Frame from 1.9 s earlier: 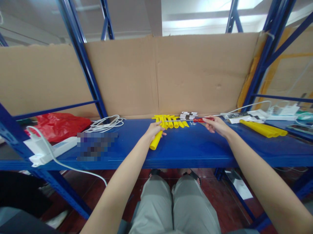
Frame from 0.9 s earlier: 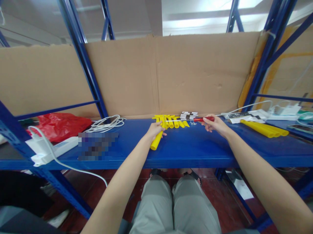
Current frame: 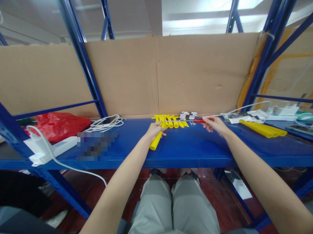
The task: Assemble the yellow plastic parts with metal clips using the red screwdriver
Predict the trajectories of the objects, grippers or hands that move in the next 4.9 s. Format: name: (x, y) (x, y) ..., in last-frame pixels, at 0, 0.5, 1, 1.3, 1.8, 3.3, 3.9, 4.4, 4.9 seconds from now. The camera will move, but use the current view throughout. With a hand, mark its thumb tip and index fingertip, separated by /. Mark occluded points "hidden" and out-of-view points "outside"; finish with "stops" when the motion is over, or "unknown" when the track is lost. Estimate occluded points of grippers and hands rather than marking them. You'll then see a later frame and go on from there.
right hand: (200, 117)/(204, 121) (200, 121)/(204, 121) (201, 118)/(204, 122) (201, 118)/(205, 122) (201, 118)/(205, 122) (204, 116)/(204, 117) (204, 112)/(206, 122) (202, 121)/(205, 119) (201, 120)/(204, 119)

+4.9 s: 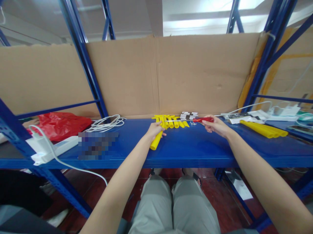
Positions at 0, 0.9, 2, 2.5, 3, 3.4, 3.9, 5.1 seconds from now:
red-handled screwdriver: (191, 120) (192, 120) (192, 121) (192, 121) (194, 120) (196, 121) (194, 126) (193, 130)
yellow plastic T-shaped scraper: (158, 138) (158, 138) (158, 138) (159, 138) (160, 135) (158, 131) (160, 134) (163, 134)
left hand: (165, 129)/(161, 121) (165, 130)/(162, 121) (165, 130)/(162, 121) (166, 130)/(162, 121) (167, 127)/(165, 119) (163, 123)/(162, 116) (163, 129)/(165, 123) (164, 127)/(163, 123)
right hand: (201, 120)/(204, 119) (202, 114)/(206, 124) (202, 114)/(206, 124) (202, 114)/(206, 125) (205, 112)/(208, 120) (208, 110)/(211, 118) (205, 115)/(210, 122) (203, 126)/(204, 128)

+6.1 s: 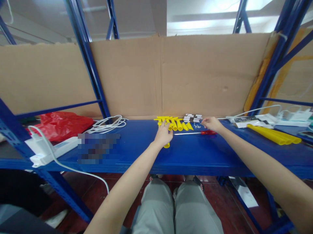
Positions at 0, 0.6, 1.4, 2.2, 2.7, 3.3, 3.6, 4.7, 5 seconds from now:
yellow plastic T-shaped scraper: (166, 138) (167, 140) (167, 140) (166, 137) (163, 132) (160, 126) (159, 126) (162, 127) (163, 127)
black-and-white packaging card: hidden (192, 116) (194, 112) (193, 107) (188, 110) (179, 121) (178, 123) (173, 127) (173, 127)
left hand: (171, 130)/(170, 123) (170, 132)/(169, 124) (169, 131)/(170, 124) (163, 129)/(162, 128) unknown
right hand: (202, 122)/(201, 125) (196, 115)/(200, 117) (199, 111)/(201, 111) (200, 108)/(205, 110) (190, 117)/(192, 115) (186, 120)/(186, 120) (184, 123)/(183, 122) (179, 124)/(179, 124) (179, 123)/(179, 124)

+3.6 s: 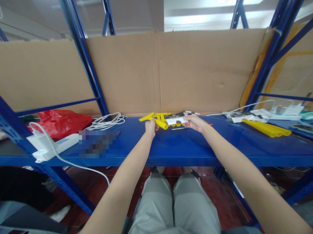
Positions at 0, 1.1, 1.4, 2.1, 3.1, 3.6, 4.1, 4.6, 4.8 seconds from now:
yellow plastic T-shaped scraper: (157, 122) (160, 123) (161, 123) (164, 122) (174, 126) (175, 126) (176, 126) (178, 129) (181, 130)
left hand: (154, 118)/(155, 118) (156, 117)/(157, 117) (157, 117)/(158, 118) (157, 115)/(159, 117) (160, 118)/(163, 117) (158, 117)/(159, 115) (159, 117)/(162, 117) (160, 118)/(164, 117) (161, 119)/(165, 117)

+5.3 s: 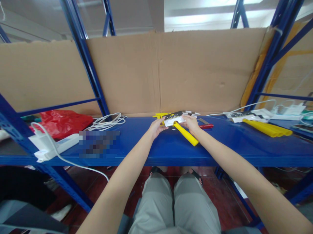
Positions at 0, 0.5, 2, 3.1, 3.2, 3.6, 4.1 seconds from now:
yellow plastic T-shaped scraper: (182, 131) (183, 132) (180, 134) (185, 134) (185, 134) (193, 126) (248, 116)
black-and-white packaging card: (173, 119) (173, 120) (166, 123) (170, 121) (171, 121) (182, 108) (238, 98)
left hand: (164, 118)/(166, 118) (168, 124)/(167, 119) (162, 123)/(161, 119) (162, 118)/(162, 119) stops
right hand: (181, 116)/(180, 116) (180, 116)/(178, 117) (171, 129)/(170, 123) (174, 130)/(169, 129) (175, 129)/(169, 128) (183, 118)/(178, 116) (233, 107)/(232, 105)

